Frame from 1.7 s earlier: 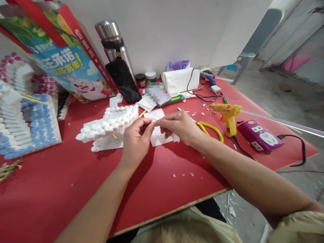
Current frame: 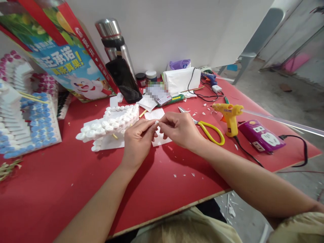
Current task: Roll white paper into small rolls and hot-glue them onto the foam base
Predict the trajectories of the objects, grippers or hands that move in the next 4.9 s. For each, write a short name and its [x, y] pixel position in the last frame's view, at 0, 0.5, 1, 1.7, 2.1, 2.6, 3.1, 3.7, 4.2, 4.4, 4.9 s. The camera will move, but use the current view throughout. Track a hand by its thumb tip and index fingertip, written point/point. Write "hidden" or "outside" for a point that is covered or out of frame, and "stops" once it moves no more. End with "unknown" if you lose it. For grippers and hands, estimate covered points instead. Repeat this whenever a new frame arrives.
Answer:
white paper strip roll: [157, 123] [163, 127] [155, 121] [157, 124] [156, 123] [163, 127] [155, 122] [156, 122] [157, 124] [156, 123] [156, 122]
left hand: [158, 125]/[163, 125] [154, 123]/[155, 122] [155, 123]/[157, 121] [158, 125]/[162, 123] [156, 124]/[158, 124] [153, 122]/[154, 122] [155, 123]/[156, 122] [153, 122]/[157, 119] [159, 126]/[159, 123] [158, 125]/[161, 123] [156, 123]/[159, 122]
right hand: [159, 125]/[162, 130] [159, 121]/[160, 121] [153, 124]/[159, 127] [156, 125]/[162, 127] [156, 127]/[163, 129] [158, 116]/[156, 129] [156, 125]/[150, 127] [156, 125]/[159, 131] [158, 127]/[160, 130] [157, 124]/[160, 129] [157, 121]/[162, 129]

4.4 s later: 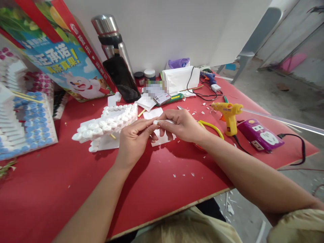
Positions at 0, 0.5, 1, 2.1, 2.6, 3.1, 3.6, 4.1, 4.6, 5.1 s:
white paper strip roll: [155, 123] [155, 121] [164, 128] [154, 122] [154, 122] [154, 121] [156, 120] [158, 122] [158, 123] [162, 124]
right hand: [156, 124]/[159, 129] [157, 121]/[161, 129] [159, 117]/[156, 125] [159, 125]/[159, 129] [160, 125]/[160, 129] [159, 125]/[161, 129] [160, 121]/[160, 127] [161, 123]/[163, 128] [161, 125]/[163, 127] [160, 114]/[155, 122]

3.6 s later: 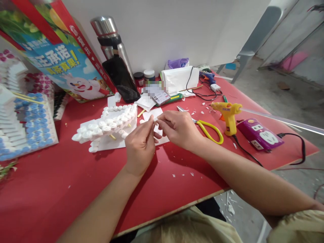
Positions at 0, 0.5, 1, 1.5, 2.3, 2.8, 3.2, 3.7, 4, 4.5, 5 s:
white paper strip roll: [154, 120] [157, 122] [157, 123] [161, 125] [153, 121] [155, 121] [154, 120] [156, 123] stops
right hand: [159, 122]/[159, 127] [159, 123]/[162, 128] [160, 125]/[162, 127] [159, 114]/[154, 122] [156, 121]/[154, 126] [159, 122]/[163, 127] [157, 124]/[160, 129] [156, 124]/[161, 128] [157, 123]/[162, 127] [159, 125]/[160, 129] [156, 123]/[161, 127]

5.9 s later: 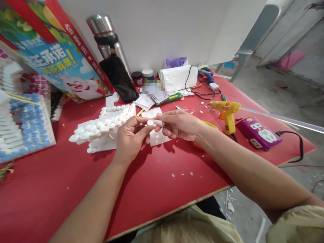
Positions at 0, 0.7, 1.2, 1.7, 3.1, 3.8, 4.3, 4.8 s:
right hand: [157, 115]/[156, 123] [153, 125]/[156, 128] [154, 125]/[155, 129] [154, 126]/[155, 130] [157, 125]/[158, 129] [158, 124]/[157, 127] [155, 127]/[155, 123] [157, 128]/[156, 128]

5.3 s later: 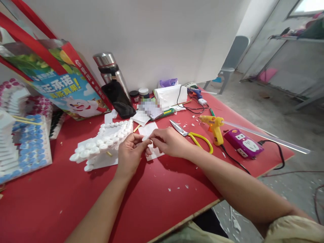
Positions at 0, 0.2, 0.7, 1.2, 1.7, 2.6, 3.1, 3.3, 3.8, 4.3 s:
white paper strip roll: [146, 139] [149, 140] [142, 148] [140, 140] [140, 138] [144, 138] [144, 138] [143, 138] [144, 139] [148, 142]
yellow hot glue gun: [214, 126] [214, 126] [214, 126] [196, 126] [174, 127] [172, 135] [170, 136] [172, 136] [199, 119] [210, 122]
left hand: [151, 140]/[144, 140] [150, 140]/[146, 140] [143, 148]/[147, 148] [140, 137]/[142, 138] [142, 136]/[141, 137] [145, 138]/[143, 137] [145, 137]/[144, 136] [144, 136]/[143, 136] [146, 139]/[145, 138] [149, 140]/[151, 140]
right hand: [155, 139]/[153, 144] [163, 144]/[171, 151] [219, 141]/[221, 138] unknown

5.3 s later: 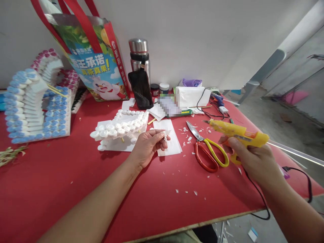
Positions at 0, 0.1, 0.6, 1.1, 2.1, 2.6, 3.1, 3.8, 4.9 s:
yellow hot glue gun: [238, 137] [226, 144] [200, 146] [199, 145] [212, 142] [228, 133] stops
right hand: [225, 140]/[222, 144] [216, 147]/[212, 150] [192, 151]/[200, 162] [192, 151]/[203, 162] [203, 146]/[204, 153] [218, 135]/[225, 144] unknown

